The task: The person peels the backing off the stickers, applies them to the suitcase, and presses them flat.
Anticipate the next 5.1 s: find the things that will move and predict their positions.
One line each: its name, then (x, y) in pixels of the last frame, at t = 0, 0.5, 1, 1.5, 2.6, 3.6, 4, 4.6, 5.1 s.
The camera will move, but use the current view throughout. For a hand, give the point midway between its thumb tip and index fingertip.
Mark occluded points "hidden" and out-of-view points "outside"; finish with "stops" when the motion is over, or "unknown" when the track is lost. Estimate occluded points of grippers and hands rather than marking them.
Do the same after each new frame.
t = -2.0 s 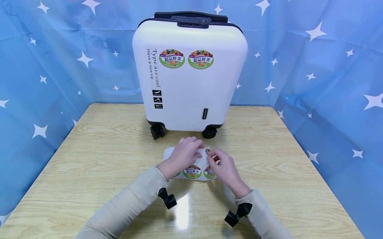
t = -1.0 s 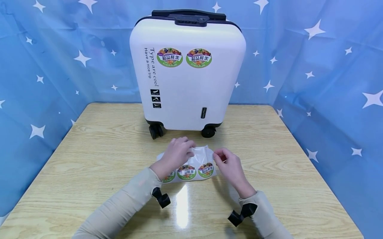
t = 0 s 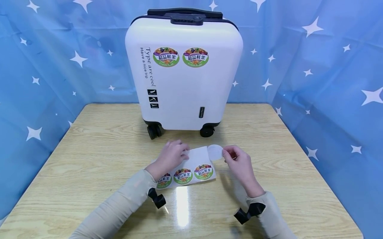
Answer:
oval fruit sticker: (215, 153) (215, 147) (208, 142) (202, 142) (198, 141) (197, 149) (197, 146) (193, 142) (188, 136)
left hand: (194, 154) (196, 152) (202, 144) (203, 139) (197, 142) (199, 146) (194, 144) (190, 142) (184, 136)
right hand: (228, 152) (228, 148) (222, 145) (214, 145) (207, 149) (210, 147) (210, 145) (208, 142) (203, 136)

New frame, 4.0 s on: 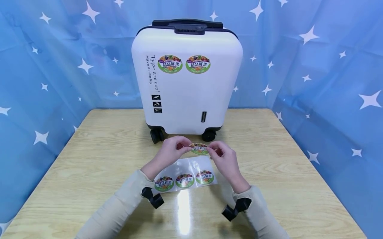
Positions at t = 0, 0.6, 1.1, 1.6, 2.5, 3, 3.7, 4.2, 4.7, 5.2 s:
oval fruit sticker: (199, 149) (195, 145) (190, 139) (189, 134) (184, 118) (180, 111) (176, 100) (172, 93) (173, 88) (172, 85)
left hand: (197, 147) (192, 145) (187, 139) (184, 132) (180, 117) (175, 110) (171, 100) (168, 92) (168, 86) (166, 83)
right hand: (212, 148) (210, 145) (205, 139) (203, 133) (199, 118) (195, 112) (190, 101) (186, 94) (186, 88) (185, 84)

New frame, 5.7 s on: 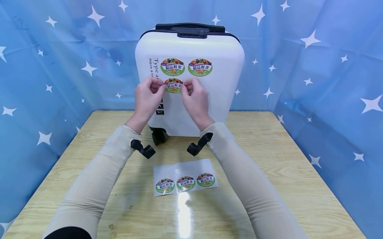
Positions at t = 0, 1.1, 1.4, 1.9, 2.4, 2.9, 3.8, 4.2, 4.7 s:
left hand: (168, 84) (165, 90) (167, 94) (174, 84) (173, 92) (173, 97) (171, 106) (171, 113) (171, 118)
right hand: (187, 84) (189, 88) (189, 89) (185, 83) (185, 93) (185, 97) (184, 105) (184, 110) (181, 117)

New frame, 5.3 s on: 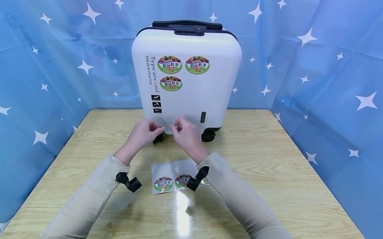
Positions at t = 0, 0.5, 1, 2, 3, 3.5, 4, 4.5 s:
oval fruit sticker: (163, 184) (163, 184) (163, 184) (163, 184) (163, 184) (163, 184) (163, 184) (163, 172)
white sticker backing sheet: (183, 175) (183, 175) (183, 175) (183, 175) (183, 175) (183, 175) (182, 172) (184, 166)
left hand: (166, 130) (165, 143) (162, 159) (155, 180) (151, 177) (151, 177) (155, 177) (159, 173)
right hand: (177, 126) (174, 137) (173, 150) (170, 182) (166, 186) (166, 185) (166, 179) (168, 172)

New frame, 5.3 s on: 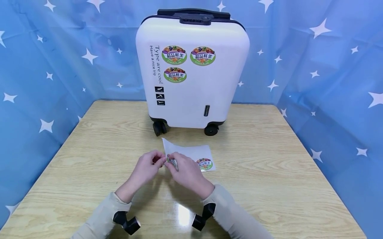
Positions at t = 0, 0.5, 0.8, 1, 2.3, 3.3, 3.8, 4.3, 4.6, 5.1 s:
oval fruit sticker: (172, 162) (175, 163) (177, 161) (179, 161) (183, 154) (186, 153) (185, 152) (184, 154) (183, 156) (185, 148)
white sticker backing sheet: (189, 156) (188, 154) (188, 152) (188, 152) (177, 154) (181, 164) stops
left hand: (170, 159) (173, 160) (174, 160) (172, 161) (158, 165) (154, 168) (166, 157) (181, 152) (185, 151) (185, 151)
right hand: (171, 161) (174, 161) (178, 162) (180, 161) (195, 152) (197, 151) (197, 151) (195, 152) (192, 154) (188, 156)

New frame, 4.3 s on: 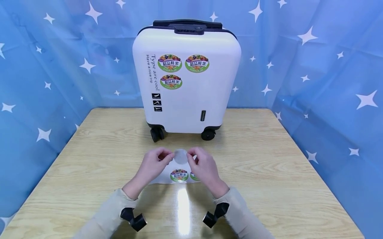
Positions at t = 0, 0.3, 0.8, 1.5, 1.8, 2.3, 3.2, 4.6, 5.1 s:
oval fruit sticker: (181, 157) (180, 159) (182, 150) (183, 155) (184, 157) (184, 155) (187, 144) (191, 131) (193, 123)
left hand: (178, 156) (182, 155) (183, 155) (181, 157) (180, 157) (181, 156) (184, 143) (188, 128) (189, 122)
right hand: (192, 155) (190, 157) (185, 160) (196, 153) (196, 153) (197, 153) (200, 143) (204, 129) (206, 122)

